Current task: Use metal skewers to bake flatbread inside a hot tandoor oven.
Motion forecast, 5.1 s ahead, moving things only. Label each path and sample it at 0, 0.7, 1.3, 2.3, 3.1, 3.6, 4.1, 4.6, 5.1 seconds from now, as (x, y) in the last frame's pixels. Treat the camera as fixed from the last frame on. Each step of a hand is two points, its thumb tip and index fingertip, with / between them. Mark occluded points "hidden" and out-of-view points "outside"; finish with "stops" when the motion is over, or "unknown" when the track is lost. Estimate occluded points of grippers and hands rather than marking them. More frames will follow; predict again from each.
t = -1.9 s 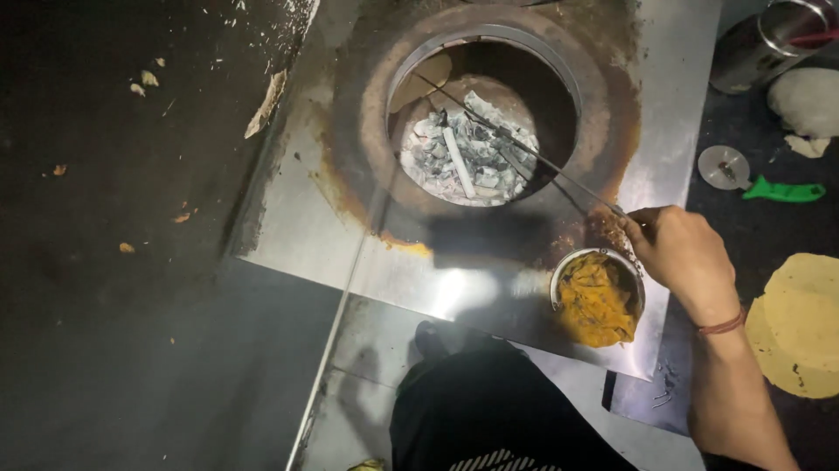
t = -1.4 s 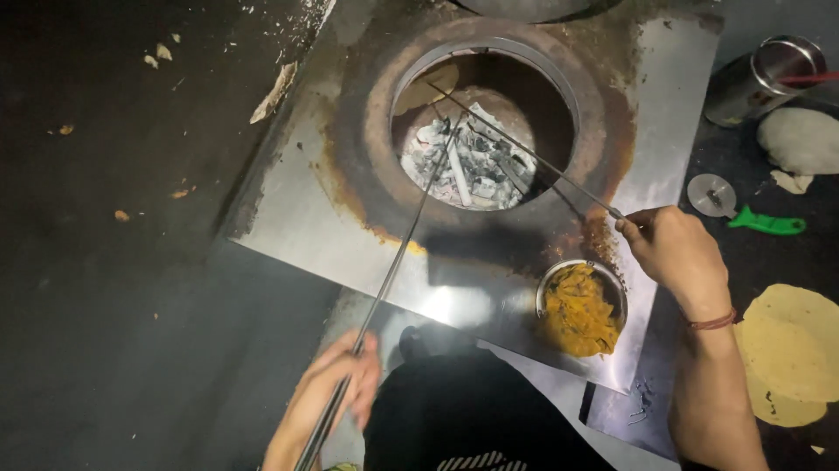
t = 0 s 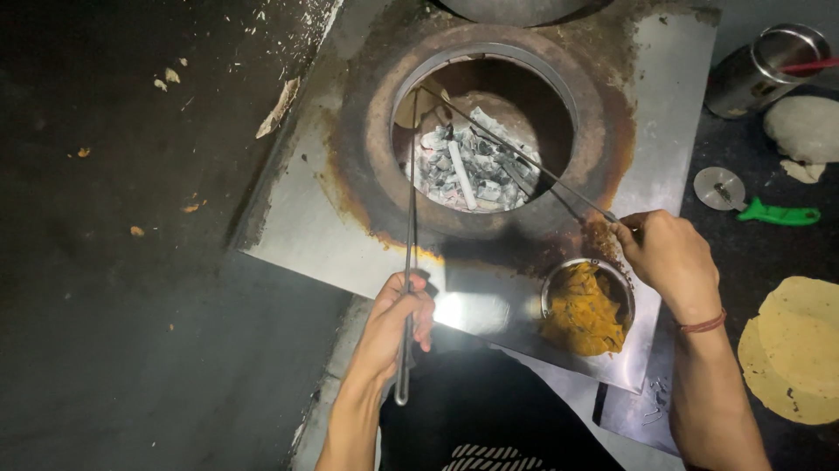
long metal skewer with flat tip: (412, 238) (416, 240) (436, 224) (417, 233) (402, 246) (403, 255) (403, 255) (397, 260) (401, 253)
long metal skewer with hooked tip: (531, 161) (538, 166) (541, 178) (546, 189) (544, 195) (545, 198) (544, 197) (540, 200) (537, 199)
yellow flatbread: (419, 105) (423, 107) (428, 103) (443, 93) (438, 94) (440, 97) (451, 98) (452, 97) (443, 94)
left hand: (420, 298)/(420, 283) (432, 283)/(430, 273) (446, 277)/(444, 267) (425, 281)/(425, 269) (411, 293)/(413, 286) (411, 308)/(413, 300) (408, 308)/(413, 300) (398, 313)/(404, 305) (406, 315)/(412, 301)
right hand: (616, 230)/(620, 227) (620, 232)/(624, 230) (624, 257)/(628, 254) (612, 269)/(607, 277) (607, 272)/(607, 270) (605, 277)/(607, 273) (607, 283)/(608, 279) (605, 292)/(599, 293) (599, 286)/(592, 292)

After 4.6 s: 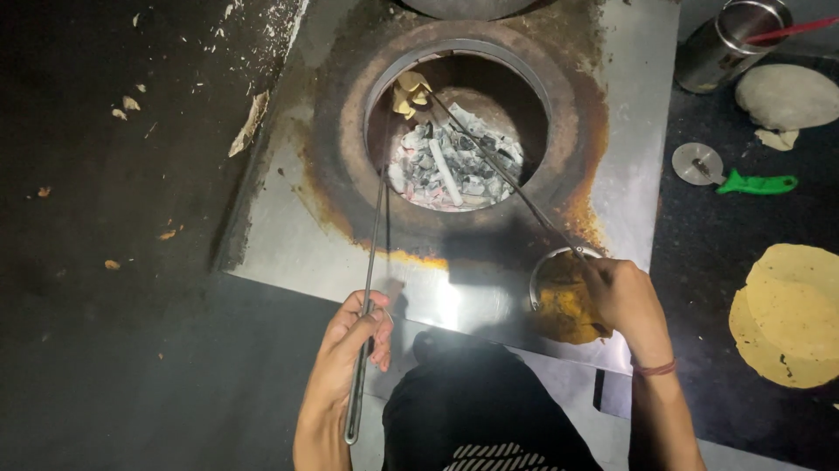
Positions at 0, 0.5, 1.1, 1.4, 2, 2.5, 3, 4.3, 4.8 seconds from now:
long metal skewer with flat tip: (372, 259) (377, 252) (384, 243) (378, 245) (380, 261) (367, 254) (379, 214) hidden hidden
yellow flatbread: (412, 93) (404, 90) (391, 97) (393, 96) (396, 92) (398, 97) (398, 105) hidden hidden
left hand: (378, 311)/(385, 303) (388, 313)/(393, 299) (396, 295)/(401, 285) (387, 299)/(394, 289) (387, 321)/(395, 309) (377, 304)/(383, 293) (376, 275)/(386, 264) unknown
right hand: (585, 271)/(581, 273) (580, 266)/(575, 273) (585, 269)/(585, 271) (583, 268)/(583, 271) (577, 261)/(572, 277) (581, 262)/(575, 273) (574, 272)/(573, 294) unknown

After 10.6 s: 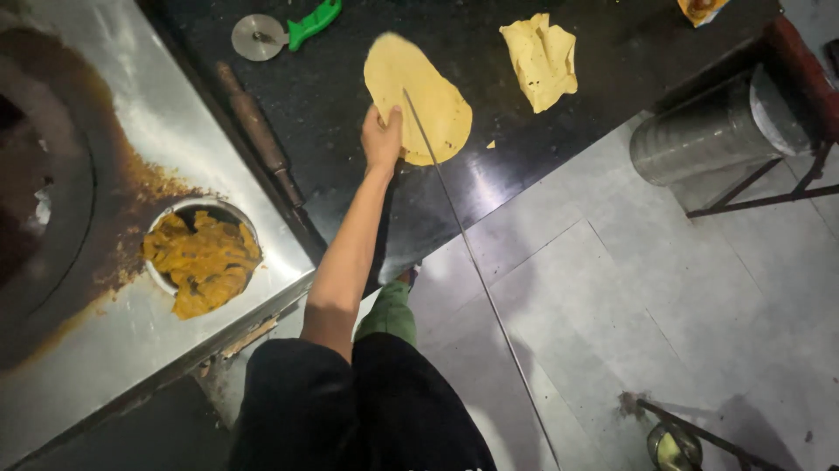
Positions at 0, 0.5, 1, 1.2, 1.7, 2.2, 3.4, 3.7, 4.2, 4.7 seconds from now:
long metal skewer with hooked tip: hidden hidden (142, 234) (26, 260) outside outside outside outside outside outside
yellow flatbread: (409, 92) (171, 141) outside outside outside outside outside outside outside outside
left hand: (394, 105)/(390, 100) (88, 339)/(55, 323) outside outside outside outside outside outside outside outside

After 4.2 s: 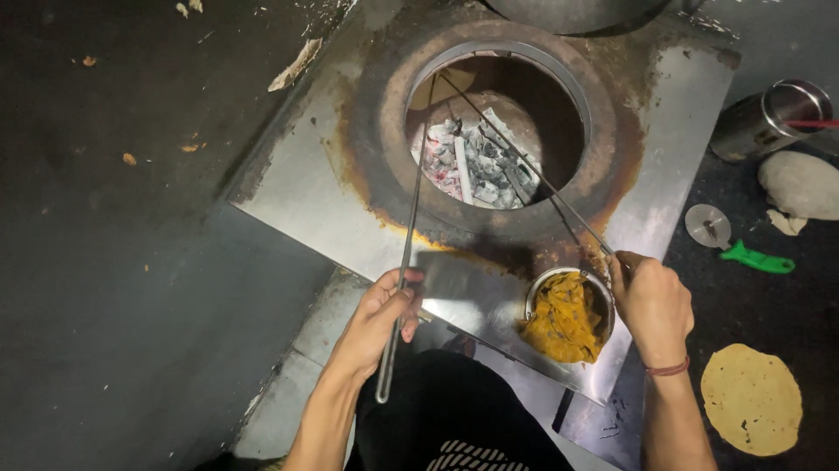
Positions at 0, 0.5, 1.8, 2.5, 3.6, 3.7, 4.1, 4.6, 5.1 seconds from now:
long metal skewer with flat tip: (412, 225) (422, 226) (404, 235) (428, 217) (456, 205) (457, 201) (436, 211) (423, 217) (425, 218)
long metal skewer with hooked tip: (535, 171) (536, 172) (534, 174) (551, 188) (554, 183) (554, 183) (562, 189) (562, 190) (572, 194)
yellow flatbread: (440, 86) (442, 88) (427, 102) (444, 95) (458, 90) (462, 91) (453, 87) (452, 89) (460, 89)
left hand: (411, 291)/(423, 278) (420, 289)/(434, 275) (408, 287)/(417, 273) (433, 270)/(443, 258) (459, 255)/(467, 246) (462, 248)/(469, 241) (441, 264)/(448, 250) (418, 268)/(431, 256) (422, 264)/(434, 253)
right hand: (611, 262)/(615, 258) (612, 261)/(617, 259) (612, 259)/(617, 258) (620, 272)/(627, 270) (625, 281)/(632, 278) (626, 281)/(633, 278) (627, 280)/(634, 280) stops

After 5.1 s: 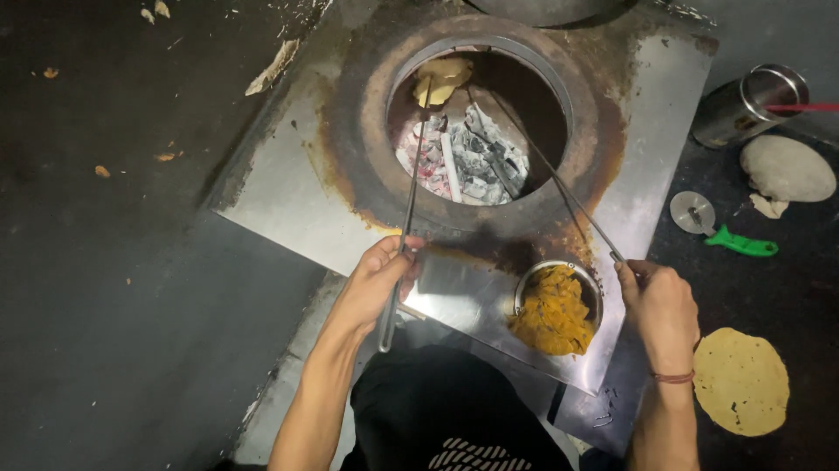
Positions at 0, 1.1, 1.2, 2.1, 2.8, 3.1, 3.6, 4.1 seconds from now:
long metal skewer with flat tip: (410, 209) (425, 208) (422, 211) (415, 193) (431, 185) (421, 196) (408, 210) (407, 228)
long metal skewer with hooked tip: (558, 181) (524, 191) (519, 191) (542, 183) stops
left hand: (411, 256)/(423, 245) (424, 254)/(434, 246) (422, 256)/(432, 246) (414, 237)/(422, 227) (430, 225)/(438, 217) (421, 240)/(430, 229) (407, 252)/(417, 238) (405, 284)/(416, 266)
right hand: (620, 267)/(628, 266) (597, 280)/(596, 282) (594, 279)/(592, 286) (602, 270)/(604, 275) stops

